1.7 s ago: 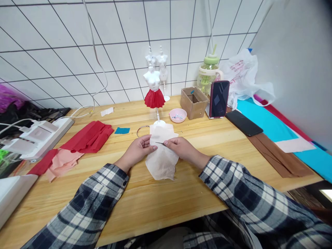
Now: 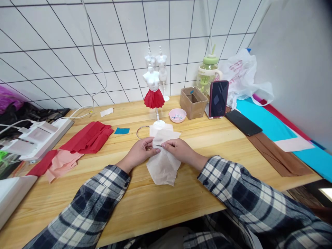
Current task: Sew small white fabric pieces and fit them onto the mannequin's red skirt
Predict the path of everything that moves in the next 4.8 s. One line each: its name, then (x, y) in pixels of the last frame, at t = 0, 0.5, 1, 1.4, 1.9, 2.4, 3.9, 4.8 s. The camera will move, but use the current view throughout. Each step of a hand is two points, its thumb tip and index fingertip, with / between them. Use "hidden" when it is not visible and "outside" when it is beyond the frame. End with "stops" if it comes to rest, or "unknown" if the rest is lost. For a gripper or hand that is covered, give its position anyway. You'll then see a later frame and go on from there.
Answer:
white fabric piece: (163, 160) (163, 160) (163, 163) (163, 164) (159, 150) (162, 138) (150, 128) (150, 129)
small metal thread snips: (161, 146) (161, 147) (161, 147) (162, 146) (166, 142) (178, 130) (165, 138) (165, 139)
left hand: (162, 151)/(164, 141) (162, 151)/(163, 141) (161, 151)/(162, 140) (162, 151)/(162, 140) (155, 142)/(151, 128) (159, 145)/(159, 145) (153, 137)/(153, 136) (153, 137)/(154, 135)
right hand: (161, 145)/(163, 154) (161, 146)/(160, 151) (161, 147)/(158, 148) (161, 146)/(158, 149) (161, 147)/(163, 147) (171, 133)/(173, 132) (166, 139)/(167, 147) (165, 139)/(168, 146)

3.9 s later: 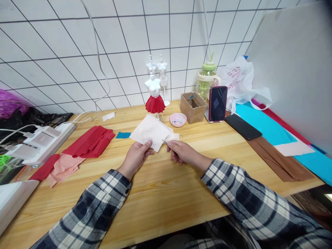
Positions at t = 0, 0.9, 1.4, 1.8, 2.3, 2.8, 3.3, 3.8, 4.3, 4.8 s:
left hand: (155, 141)/(155, 140) (155, 141)/(155, 139) (154, 142)/(154, 136) (154, 142)/(154, 137) (156, 143)/(156, 139) (157, 144)/(157, 139) (155, 142)/(156, 135) (154, 142)/(153, 133) stops

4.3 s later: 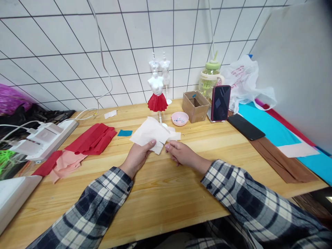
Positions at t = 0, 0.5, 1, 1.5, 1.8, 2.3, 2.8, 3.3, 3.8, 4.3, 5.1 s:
white fabric piece: (150, 135) (150, 134) (151, 135) (148, 133) (151, 134) (153, 135) (153, 135) (154, 137) (154, 137) (156, 140) (158, 141)
left hand: (156, 140)/(154, 129) (157, 141)/(154, 129) (157, 141)/(154, 129) (154, 139)/(152, 130) (158, 141)/(155, 130) (160, 143)/(156, 131) (158, 141)/(156, 130) (159, 142)/(156, 131) (159, 142)/(156, 131) (159, 144)/(158, 133) (161, 145)/(159, 134)

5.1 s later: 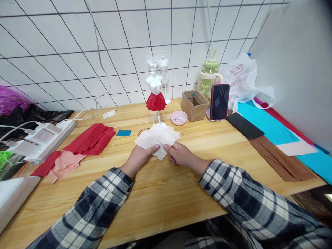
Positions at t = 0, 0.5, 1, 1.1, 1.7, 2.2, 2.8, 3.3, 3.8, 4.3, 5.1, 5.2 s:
right hand: (162, 145)/(169, 157) (162, 145)/(170, 155) (163, 144)/(169, 154) (163, 144)/(169, 154) (162, 145)/(169, 154) (163, 143)/(170, 154) (164, 145)/(169, 152) (164, 145)/(170, 153) (164, 145)/(169, 153) (162, 145)/(170, 153) (165, 143)/(166, 149) (166, 144)/(166, 148)

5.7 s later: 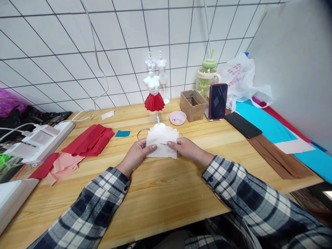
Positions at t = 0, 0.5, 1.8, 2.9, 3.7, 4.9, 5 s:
left hand: (157, 146)/(159, 141) (160, 148)/(160, 141) (160, 149)/(159, 141) (162, 151)/(160, 141) (162, 149)/(162, 142) (159, 145)/(164, 144) (161, 150)/(164, 144)
right hand: (166, 143)/(169, 152) (166, 146)/(167, 151) stops

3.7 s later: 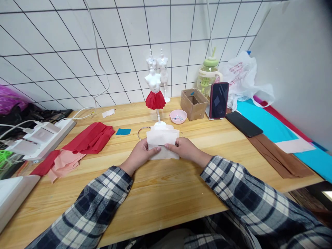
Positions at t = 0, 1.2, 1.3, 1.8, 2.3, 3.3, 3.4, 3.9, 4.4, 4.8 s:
right hand: (165, 146)/(168, 150) (164, 147)/(174, 154) (164, 146)/(175, 154) (164, 147)/(172, 154) (163, 148)/(171, 155) (162, 148)/(162, 150) stops

